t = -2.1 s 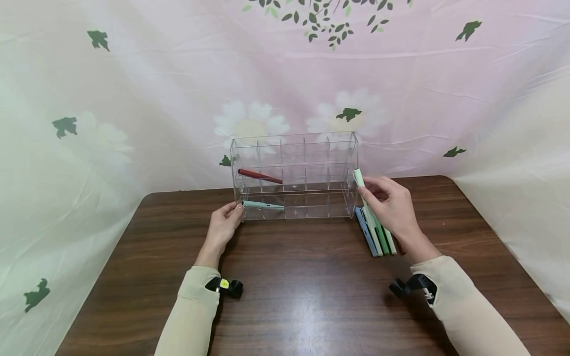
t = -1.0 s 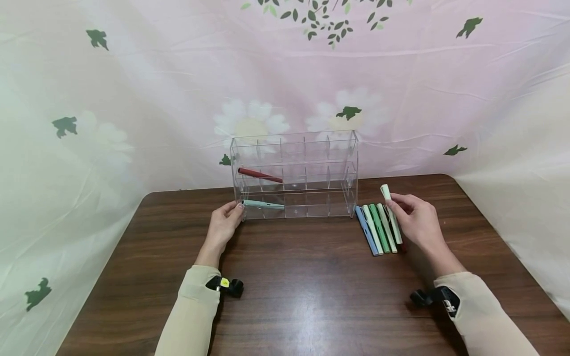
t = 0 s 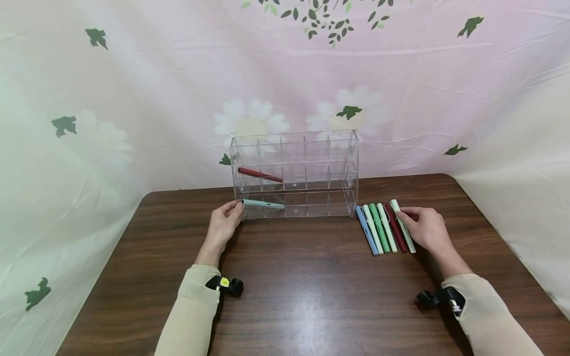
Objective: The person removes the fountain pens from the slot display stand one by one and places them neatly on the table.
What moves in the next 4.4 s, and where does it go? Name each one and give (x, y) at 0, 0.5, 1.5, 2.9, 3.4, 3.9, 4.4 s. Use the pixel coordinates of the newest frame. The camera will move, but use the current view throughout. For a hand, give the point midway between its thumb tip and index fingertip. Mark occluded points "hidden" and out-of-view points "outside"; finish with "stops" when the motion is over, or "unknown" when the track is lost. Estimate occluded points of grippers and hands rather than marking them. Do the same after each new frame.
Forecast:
right hand: (407, 211) (405, 213) (404, 201) (346, 193) (324, 194) (303, 197) (284, 201)

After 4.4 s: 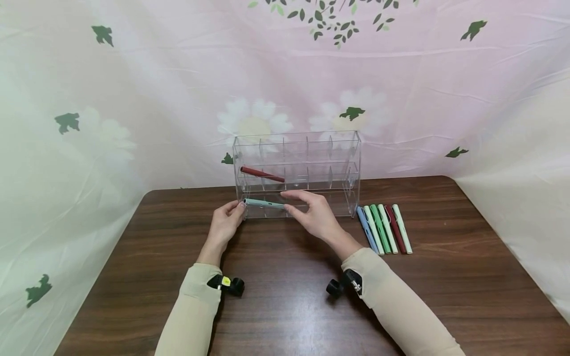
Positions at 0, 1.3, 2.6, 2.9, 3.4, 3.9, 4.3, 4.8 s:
gray-teal fountain pen: (265, 204) (264, 204) (272, 196) (273, 192) (280, 187) (293, 184) (305, 185) (316, 188)
right hand: (286, 201) (264, 201) (270, 194) (273, 190) (280, 187) (296, 185) (308, 185) (319, 187)

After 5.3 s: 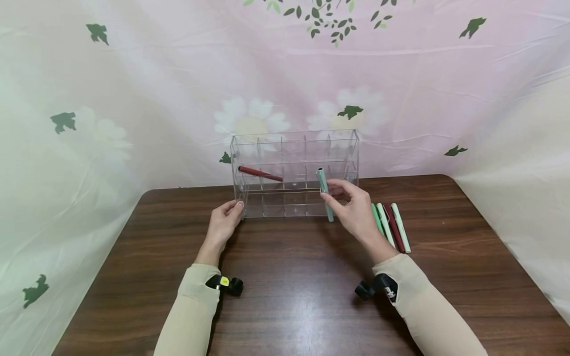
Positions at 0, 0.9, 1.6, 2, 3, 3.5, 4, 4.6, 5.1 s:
gray-teal fountain pen: (325, 195) (340, 201) (353, 205) (362, 207) (386, 216) (396, 219) (404, 222) (412, 228) (413, 228)
right hand: (327, 190) (344, 196) (359, 200) (368, 202) (391, 207) (401, 211) (410, 213) (418, 219) (417, 219)

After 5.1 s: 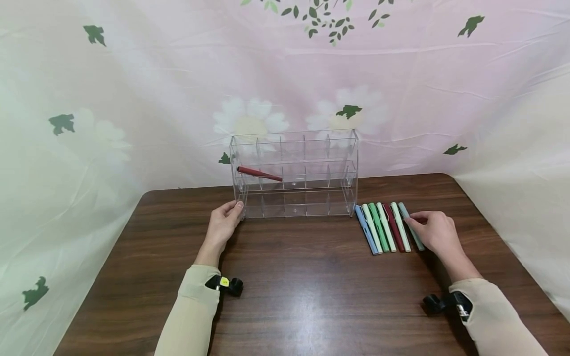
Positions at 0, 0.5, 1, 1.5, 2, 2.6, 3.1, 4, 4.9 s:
right hand: (417, 218) (418, 217) (410, 207) (395, 202) (381, 196) (360, 191) (341, 188) (310, 183) (285, 177)

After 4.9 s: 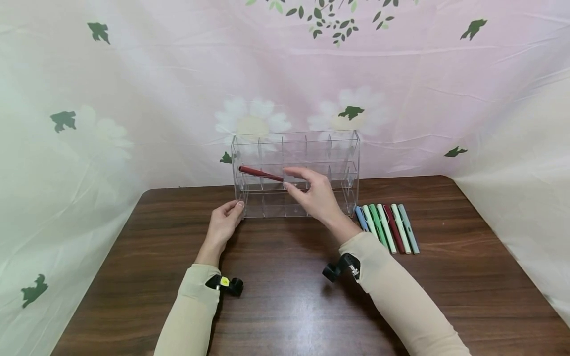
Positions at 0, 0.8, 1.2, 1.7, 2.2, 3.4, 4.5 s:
dark red fountain pen: (261, 173) (261, 173) (261, 173) (261, 173) (260, 173) (267, 163) (291, 161)
right hand: (287, 177) (269, 169) (262, 169) (259, 170) (257, 171) (265, 159) (291, 158)

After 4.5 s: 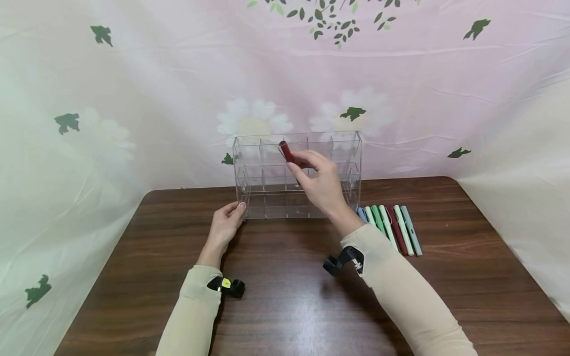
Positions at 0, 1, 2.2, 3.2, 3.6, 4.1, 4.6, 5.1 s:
dark red fountain pen: (292, 162) (313, 178) (341, 192) (361, 206) (375, 213) (387, 217) (398, 220) (407, 219)
right hand: (292, 159) (315, 174) (345, 188) (367, 199) (381, 206) (394, 210) (404, 210) (415, 211)

